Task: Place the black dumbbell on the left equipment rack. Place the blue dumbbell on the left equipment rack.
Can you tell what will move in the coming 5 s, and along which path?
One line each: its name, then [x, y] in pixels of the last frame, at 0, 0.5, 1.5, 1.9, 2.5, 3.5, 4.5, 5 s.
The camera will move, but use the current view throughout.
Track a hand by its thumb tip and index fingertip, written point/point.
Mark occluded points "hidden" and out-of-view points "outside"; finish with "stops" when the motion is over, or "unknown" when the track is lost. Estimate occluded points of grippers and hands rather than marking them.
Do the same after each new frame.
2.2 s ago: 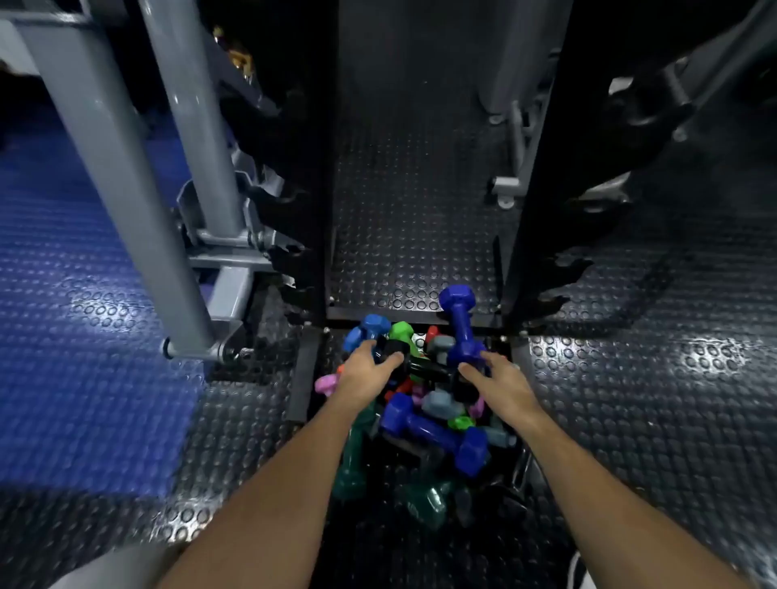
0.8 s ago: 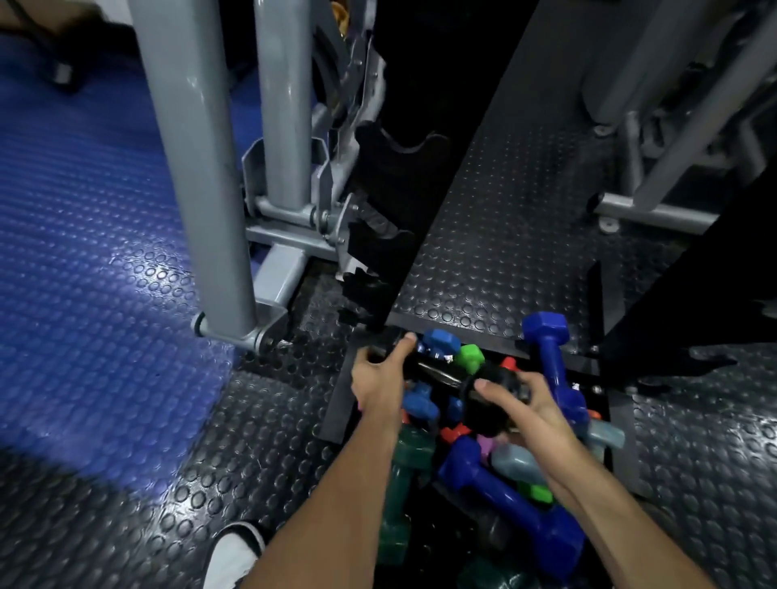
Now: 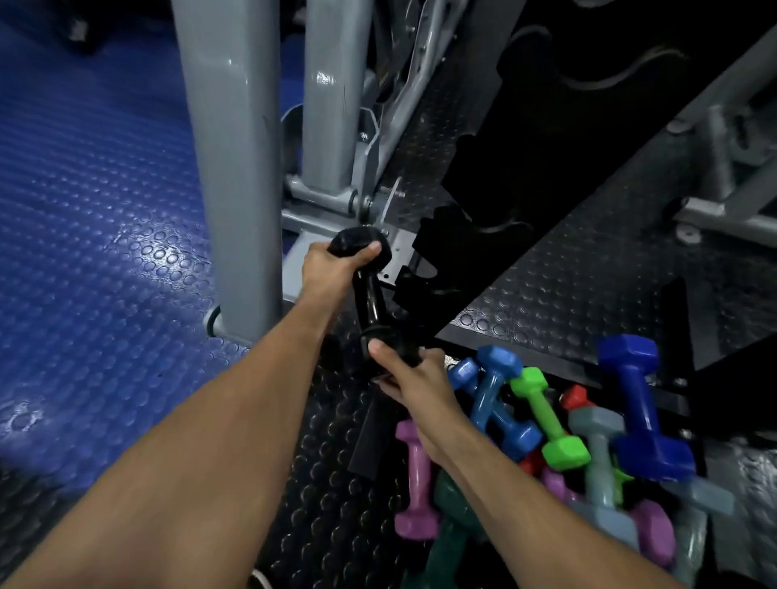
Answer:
black dumbbell: [370, 300] [392, 292] [405, 330] stops
large royal blue dumbbell: [556, 554] [556, 554] [556, 554] [556, 554] [576, 565] [589, 558] [368, 373] [380, 260]
left hand: [385, 245]/[364, 254] [393, 198]/[402, 229] [385, 248]/[398, 271] [404, 322]/[387, 315] [584, 563]/[562, 485] [558, 553]/[541, 480] [333, 302]/[326, 322] [377, 166]/[370, 188]
right hand: [367, 346]/[387, 349] [383, 318]/[396, 331] [411, 357]/[431, 357] [531, 430]/[532, 428] outside/[676, 588] outside [396, 442]/[424, 424] [373, 310]/[400, 317]

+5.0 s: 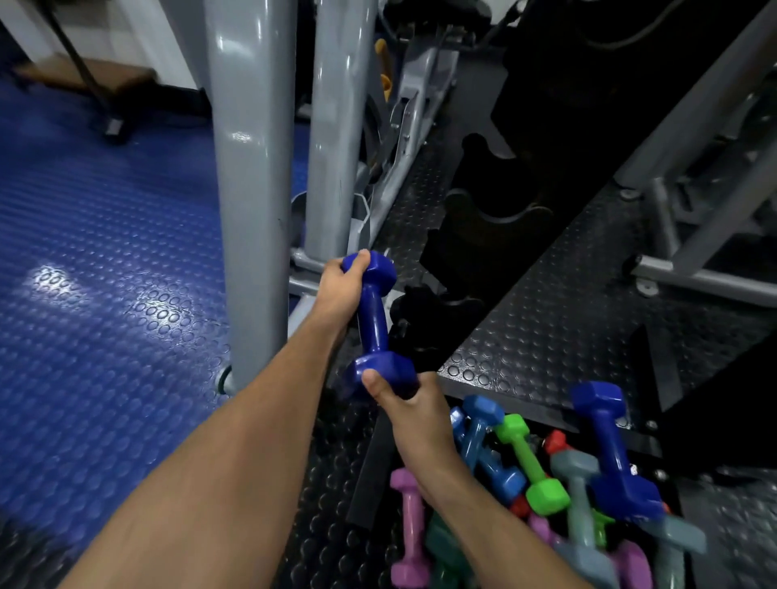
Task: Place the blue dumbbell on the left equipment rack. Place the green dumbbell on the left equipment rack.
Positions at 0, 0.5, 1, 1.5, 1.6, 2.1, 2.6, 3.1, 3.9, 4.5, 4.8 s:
large royal blue dumbbell: [373, 322] [396, 300] [418, 314] [421, 320] [422, 323] [408, 353] stops
dark green dumbbell: [444, 556] [444, 556] [444, 556] [444, 556] [444, 556] [444, 556] outside outside [395, 515] [372, 303] [394, 257]
left hand: [367, 249]/[363, 264] [397, 234]/[402, 254] [413, 238]/[437, 265] [413, 256]/[434, 274] [411, 260]/[431, 273] [356, 376]/[361, 383] [402, 573]/outside outside [356, 493]/[340, 521] [366, 229]/[334, 241] [367, 162]/[386, 200]
right hand: [365, 369]/[388, 373] [365, 340]/[407, 353] [389, 344]/[429, 365] [389, 353]/[439, 360] [394, 370]/[439, 367] [452, 509]/[469, 492] [436, 552]/[447, 508] [425, 560]/[433, 511] [424, 509]/[443, 472] [383, 342]/[390, 359] [382, 275]/[388, 313]

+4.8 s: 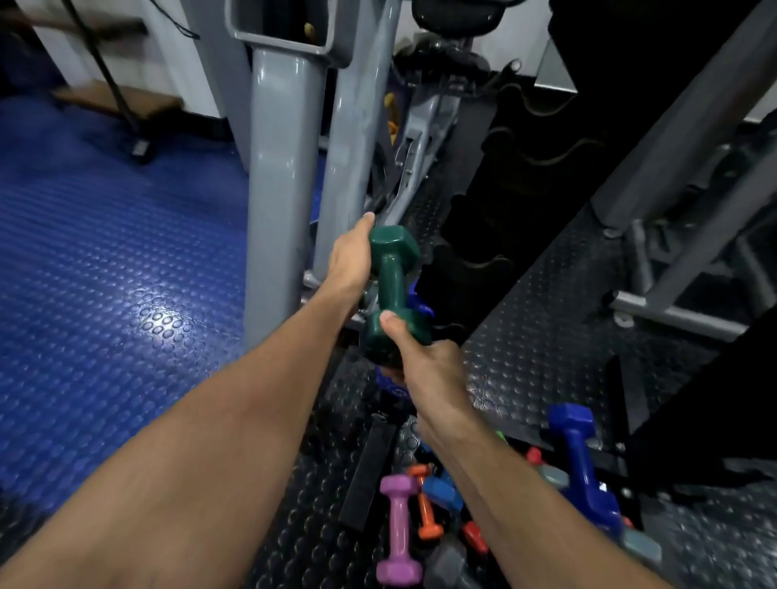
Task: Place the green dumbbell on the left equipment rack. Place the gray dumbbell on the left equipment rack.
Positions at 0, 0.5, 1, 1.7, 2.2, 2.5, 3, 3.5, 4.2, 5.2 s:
dark green dumbbell: [392, 289] [417, 273] [423, 286] [430, 317] [426, 325] stops
dark gray dumbbell: [452, 568] [452, 568] [452, 568] [452, 568] [452, 568] [452, 568] outside outside [484, 579] [402, 392]
left hand: [375, 212]/[388, 239] [413, 185]/[417, 211] [429, 213]/[445, 230] [441, 221]/[463, 240] [368, 334]/[389, 340] [388, 428]/[392, 438] [484, 588]/[454, 560] [447, 587]/[450, 537] [443, 563]/[435, 511] [368, 361]/[347, 366]
right hand: [382, 304]/[385, 333] [415, 296]/[409, 318] [437, 303]/[417, 317] [441, 317]/[432, 335] [497, 425]/[494, 441] [534, 517]/[542, 543] outside outside outside [436, 439]/[472, 375]

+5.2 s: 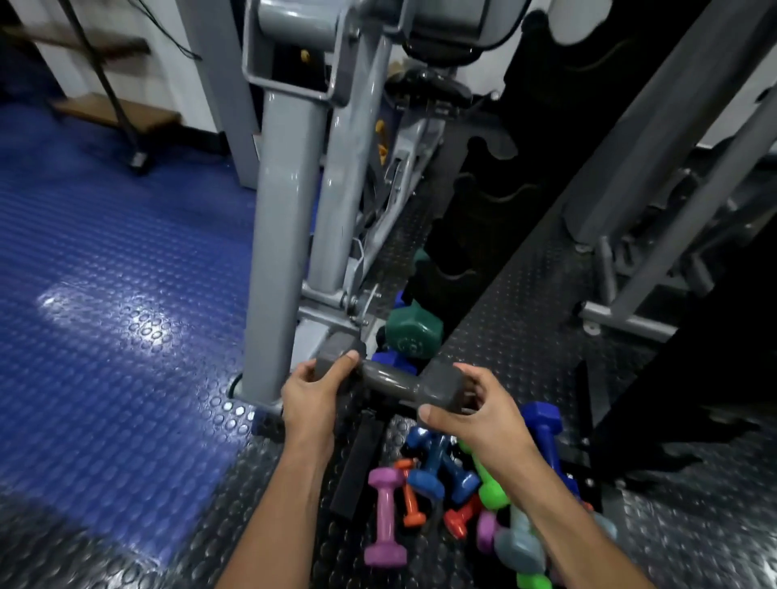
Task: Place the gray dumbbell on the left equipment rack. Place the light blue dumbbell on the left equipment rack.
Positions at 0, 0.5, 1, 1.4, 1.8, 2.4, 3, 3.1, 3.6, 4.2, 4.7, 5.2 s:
dark gray dumbbell: [390, 380] [392, 257] [435, 217] [443, 255] [445, 263] [443, 275] stops
pale gray-blue dumbbell: [520, 528] [520, 528] [520, 528] [520, 528] [520, 528] [520, 528] [520, 528] [520, 528] [529, 512] [524, 501] [496, 472] [457, 445]
left hand: [360, 356]/[342, 362] [354, 199]/[344, 214] [414, 121]/[422, 174] [442, 149]/[459, 184] [449, 152]/[464, 183] [375, 242]/[404, 252] [470, 469]/[479, 482] [484, 480]/[494, 498] [538, 518]/[510, 537] [541, 523]/[508, 526] [485, 482]/[446, 480] [430, 438]/[403, 439]
right hand: [417, 417]/[448, 368] [407, 293]/[438, 292] [425, 248]/[431, 296] [459, 257]/[433, 284] [470, 260]/[436, 284] [489, 325]/[472, 347] [537, 464]/[543, 470] [535, 463]/[541, 466] [518, 467]/[521, 461] [523, 467]/[526, 458] [510, 442]/[530, 439] [484, 436]/[493, 417]

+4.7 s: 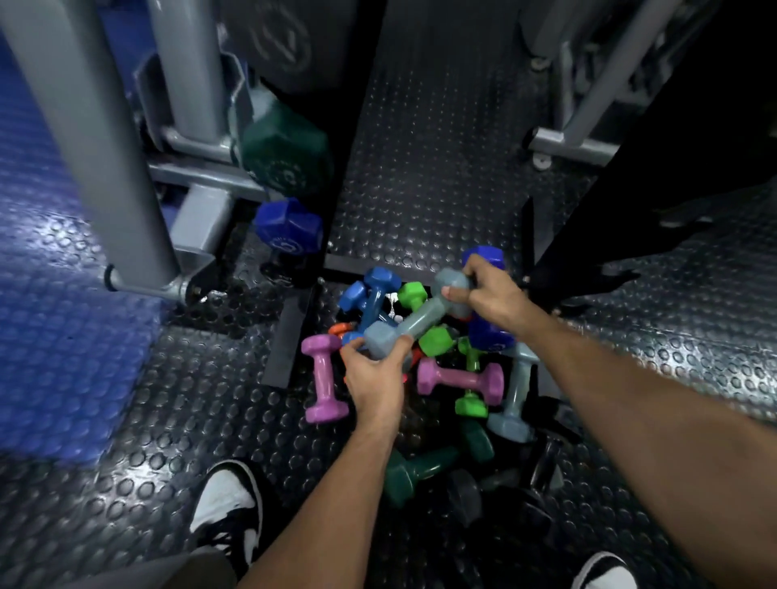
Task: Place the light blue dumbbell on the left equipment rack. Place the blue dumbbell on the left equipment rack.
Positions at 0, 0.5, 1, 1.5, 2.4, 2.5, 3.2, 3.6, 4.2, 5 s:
pale gray-blue dumbbell: [419, 321] [355, 296] [154, 90] hidden outside outside outside outside outside outside
left hand: [411, 333]/[373, 338] [328, 294]/[301, 301] [122, 51]/[108, 77] outside outside outside outside outside outside [343, 330]/[341, 335]
right hand: [442, 290]/[463, 284] [402, 284]/[416, 263] [320, 193]/[360, 163] outside outside outside outside outside outside [413, 317]/[419, 313]

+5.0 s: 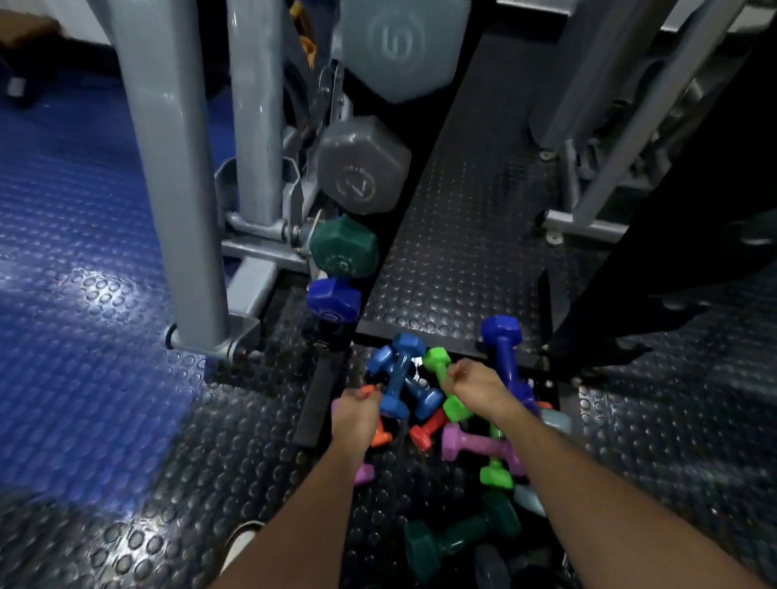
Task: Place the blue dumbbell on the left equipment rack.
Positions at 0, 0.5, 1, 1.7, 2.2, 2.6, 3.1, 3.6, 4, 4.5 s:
small medium-blue dumbbell: [399, 376] [396, 373] [396, 373] [383, 375] [347, 329] [280, 171] outside outside outside outside
left hand: [375, 393]/[372, 398] [393, 390]/[390, 400] [394, 393]/[385, 390] [358, 384]/[356, 389] [302, 307]/[310, 326] [224, 148]/[232, 160] outside outside outside outside
right hand: [439, 383]/[445, 378] [409, 349]/[421, 331] [409, 352]/[414, 334] [409, 366]/[417, 332] [413, 337]/[416, 298] [374, 268]/[413, 189] outside outside outside outside

